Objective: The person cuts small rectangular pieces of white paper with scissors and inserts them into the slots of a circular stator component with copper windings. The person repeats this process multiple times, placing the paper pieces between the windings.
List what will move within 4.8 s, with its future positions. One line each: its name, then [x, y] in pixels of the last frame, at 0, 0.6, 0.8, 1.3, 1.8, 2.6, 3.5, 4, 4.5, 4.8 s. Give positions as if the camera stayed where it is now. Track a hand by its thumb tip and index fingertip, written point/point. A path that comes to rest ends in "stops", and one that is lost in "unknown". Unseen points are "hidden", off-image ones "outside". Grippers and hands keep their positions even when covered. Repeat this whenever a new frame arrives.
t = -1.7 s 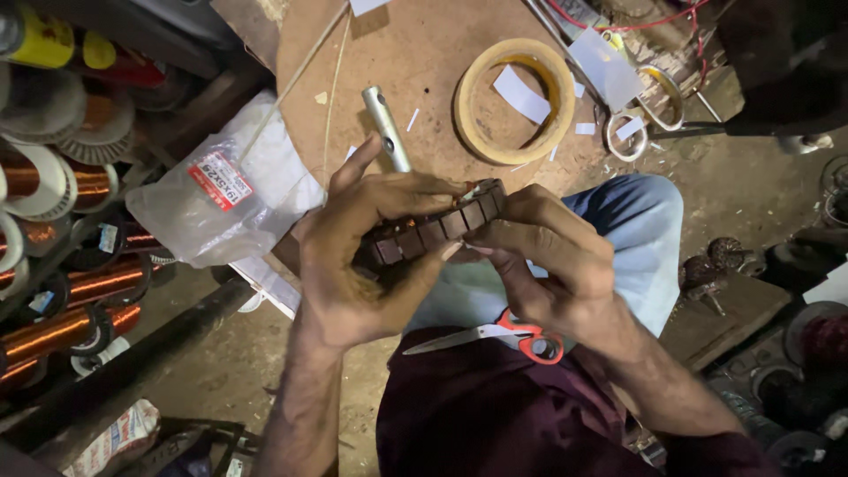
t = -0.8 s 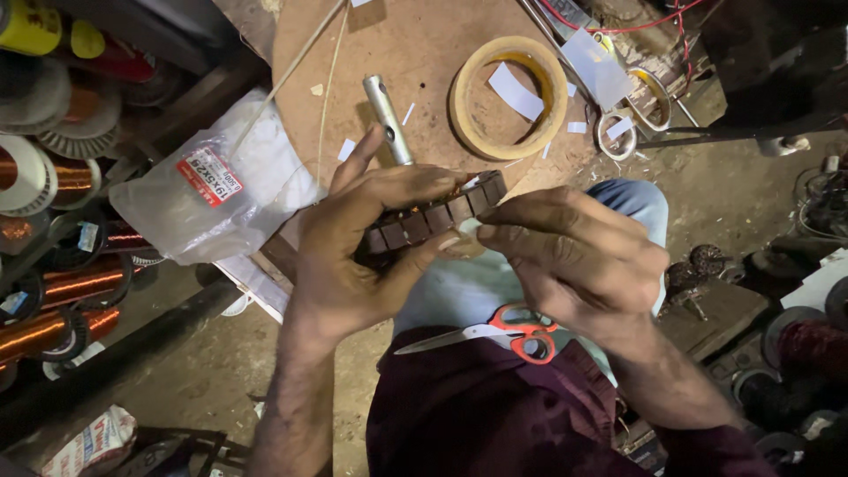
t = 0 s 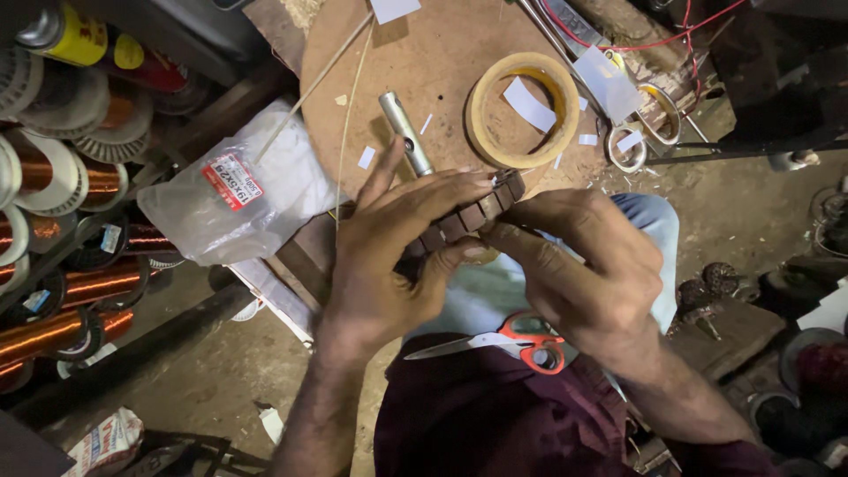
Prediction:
stator with copper windings: [457, 219] [458, 226] [457, 243] [461, 254] [467, 254] [434, 169] [450, 168] stops
orange-handled scissors: [497, 341] [497, 341] [497, 341] [497, 341] [497, 341] [497, 341] [508, 343] [521, 313] [531, 276] [528, 256]
white paper strip: [529, 105] [529, 105] [529, 105] [529, 105] [529, 105] [529, 105] [542, 241] [532, 191] [552, 175] [520, 114]
left hand: [482, 245]/[481, 183] [478, 257]/[467, 200] [476, 266]/[467, 213] [479, 281]/[466, 236] [480, 286]/[472, 235] [462, 178]/[433, 108] [522, 251]/[530, 229] [511, 223]/[500, 187] [529, 203]/[515, 168] [523, 197]/[507, 156]
right hand: [526, 260]/[503, 220] [492, 246]/[526, 185] [486, 250]/[504, 202] [493, 248]/[513, 229] [491, 258]/[513, 231] [522, 112]/[549, 90] [539, 337]/[530, 310] [557, 351]/[540, 316] [517, 345]/[529, 299] [520, 320]/[528, 293]

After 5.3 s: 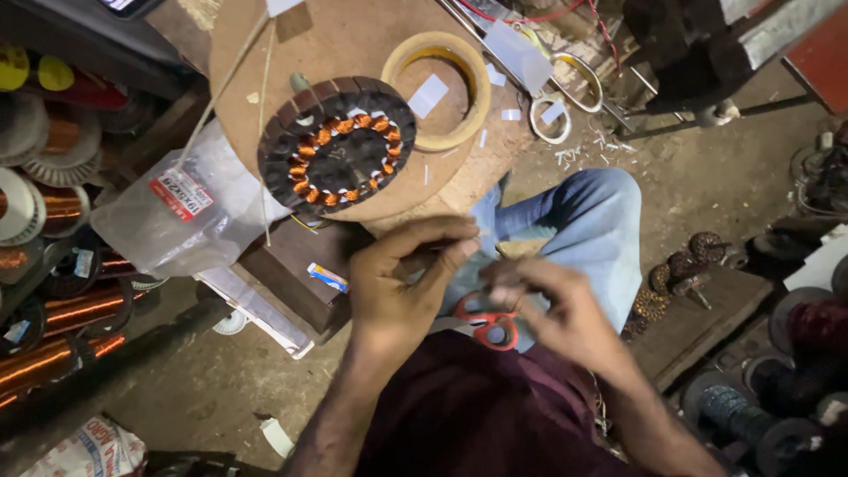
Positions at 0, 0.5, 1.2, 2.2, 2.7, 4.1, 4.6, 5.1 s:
stator with copper windings: [337, 146] [337, 146] [337, 146] [404, 189] [399, 191] [394, 183] [415, 217] [410, 223]
small white paper piece: [465, 203] [493, 241] [499, 255] [481, 228] [434, 203] hidden hidden hidden
left hand: [468, 246]/[468, 226] [482, 253]/[485, 227] [489, 266]/[481, 242] [422, 208]/[411, 143] [414, 202]/[418, 155] [429, 225]/[408, 156] [424, 247]/[406, 193] [426, 267]/[405, 211]
right hand: [493, 302]/[489, 285] [510, 253]/[511, 229] [518, 254]/[520, 239] [502, 228]/[504, 219] [461, 218]/[451, 197] [465, 209]/[430, 180] [439, 238]/[454, 185] [445, 230]/[462, 215]

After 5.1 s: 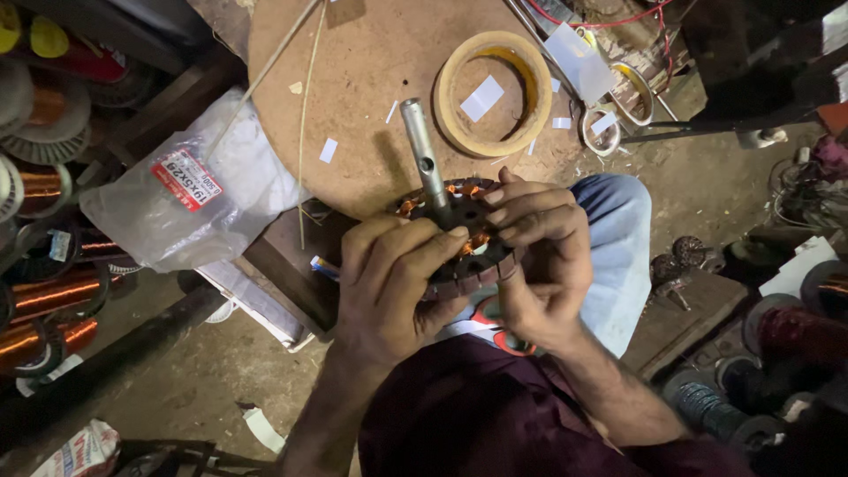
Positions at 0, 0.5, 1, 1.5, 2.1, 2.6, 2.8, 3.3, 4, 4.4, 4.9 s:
stator with copper windings: [457, 241] [458, 242] [421, 156] [414, 166] stops
orange-handled scissors: [474, 326] [474, 326] [474, 326] [474, 326] [475, 330] [548, 290] [527, 273] [522, 248] [488, 331] stops
white paper strip: [481, 98] [481, 98] [493, 91] [534, 245] [516, 211] [520, 197] [530, 186] [506, 200] [559, 274] [565, 279] [556, 274]
left hand: [477, 291]/[456, 229] [469, 278]/[467, 230] [412, 151]/[388, 116] [516, 249]/[540, 204] [501, 232]/[488, 188] [506, 218]/[494, 186] [511, 204]/[503, 175] [509, 219]/[495, 174] [555, 287]/[561, 264] [553, 290]/[561, 274] [553, 291]/[556, 269]
right hand: [496, 251]/[514, 234] [489, 264]/[510, 230] [505, 111]/[478, 75] [556, 234]/[557, 222] [526, 341]/[496, 309] [535, 356]/[531, 297] [517, 346]/[531, 306] [511, 307]/[517, 278] [565, 276]/[564, 258] [569, 280]/[571, 264] [565, 280]/[575, 267]

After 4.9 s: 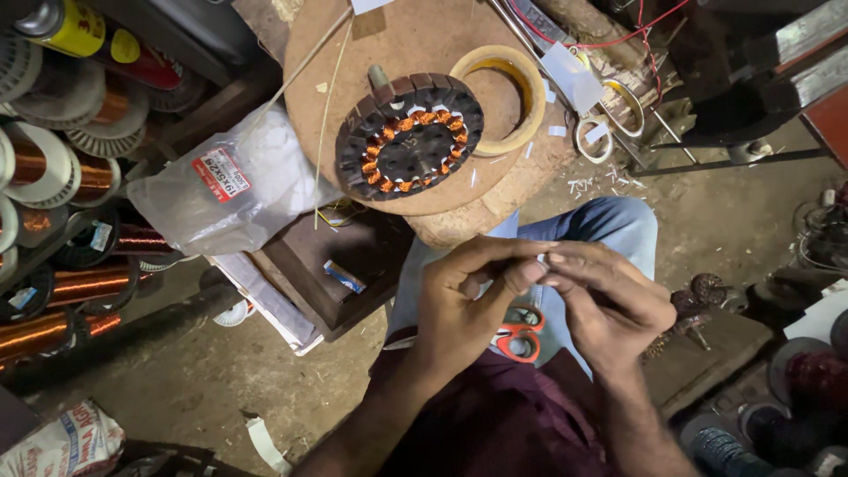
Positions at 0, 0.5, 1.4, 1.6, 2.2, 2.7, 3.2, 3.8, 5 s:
stator with copper windings: [409, 138] [409, 138] [462, 173] [463, 179] [462, 177] [470, 173] [473, 174] [468, 202] [473, 222]
white paper strip: [542, 258] [534, 246] [518, 224] [513, 196] [489, 193] hidden hidden hidden hidden
left hand: [534, 268]/[539, 247] [529, 251]/[532, 249] [468, 185]/[481, 132] [487, 224]/[472, 156] [476, 202]/[464, 160] [480, 205]/[475, 153] [483, 202]/[486, 147] [484, 231]/[473, 171] [483, 254]/[463, 204]
right hand: [552, 267]/[561, 254] [556, 260]/[554, 259] [534, 229]/[542, 221] [536, 203]/[542, 197] [529, 201]/[516, 195] [522, 218]/[500, 183] [530, 218]/[501, 176] [496, 221]/[508, 174] [496, 230]/[516, 221]

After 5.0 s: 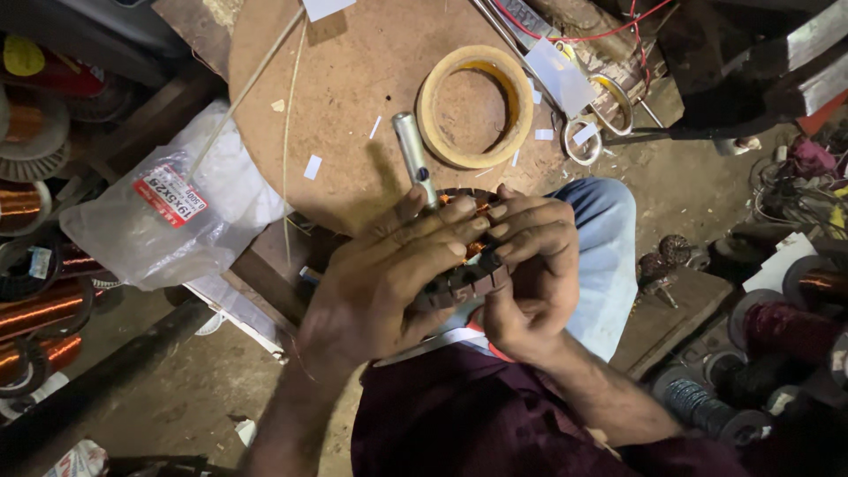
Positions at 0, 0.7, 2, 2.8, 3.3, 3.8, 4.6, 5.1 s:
stator with copper windings: [461, 258] [447, 214] [397, 181] [411, 187] stops
orange-handled scissors: [464, 337] [464, 337] [464, 337] [464, 337] [464, 337] [534, 312] [551, 340] [545, 466]
small white paper piece: hidden hidden hidden [533, 261] [521, 264] [540, 265] [529, 251] [552, 269]
left hand: [476, 295]/[451, 250] [465, 259]/[435, 188] [405, 214]/[313, 149] [523, 277]/[519, 245] [508, 272]/[514, 243] [532, 281]/[527, 249] [524, 268]/[518, 232] [550, 297]/[559, 280]
right hand: [486, 262]/[506, 249] [479, 217]/[475, 223] [566, 94]/[600, 50] [550, 270]/[548, 241] [525, 334]/[507, 308] [531, 332]/[533, 301] [506, 352]/[510, 313] [544, 302]/[538, 285]

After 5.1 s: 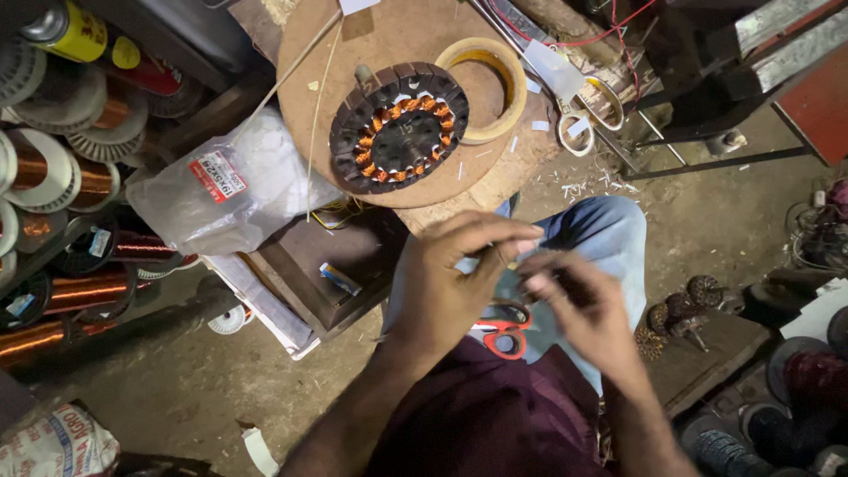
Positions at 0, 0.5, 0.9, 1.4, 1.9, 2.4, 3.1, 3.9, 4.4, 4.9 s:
stator with copper windings: [399, 129] [399, 129] [399, 129] [399, 129] [399, 129] [389, 129] [433, 166] [428, 170] [435, 165] [438, 167]
small white paper piece: [524, 225] [546, 247] [529, 272] [541, 256] [551, 242] [535, 246] [480, 200] [475, 186] [472, 176] [459, 174]
left hand: [519, 244]/[528, 228] [534, 254]/[540, 230] [516, 250]/[533, 244] [534, 258]/[528, 238] [488, 229]/[489, 210] [399, 128]/[358, 79] [441, 177]/[439, 128] [442, 189]/[431, 142] [448, 190]/[438, 140] [448, 193]/[446, 142]
right hand: [531, 281]/[528, 267] [559, 256]/[561, 238] [545, 256]/[550, 249] [555, 258]/[561, 244] [557, 246]/[569, 231] [538, 251]/[539, 240] [485, 205]/[490, 180] [472, 199]/[477, 181] [494, 180]/[493, 171] [479, 193]/[471, 179]

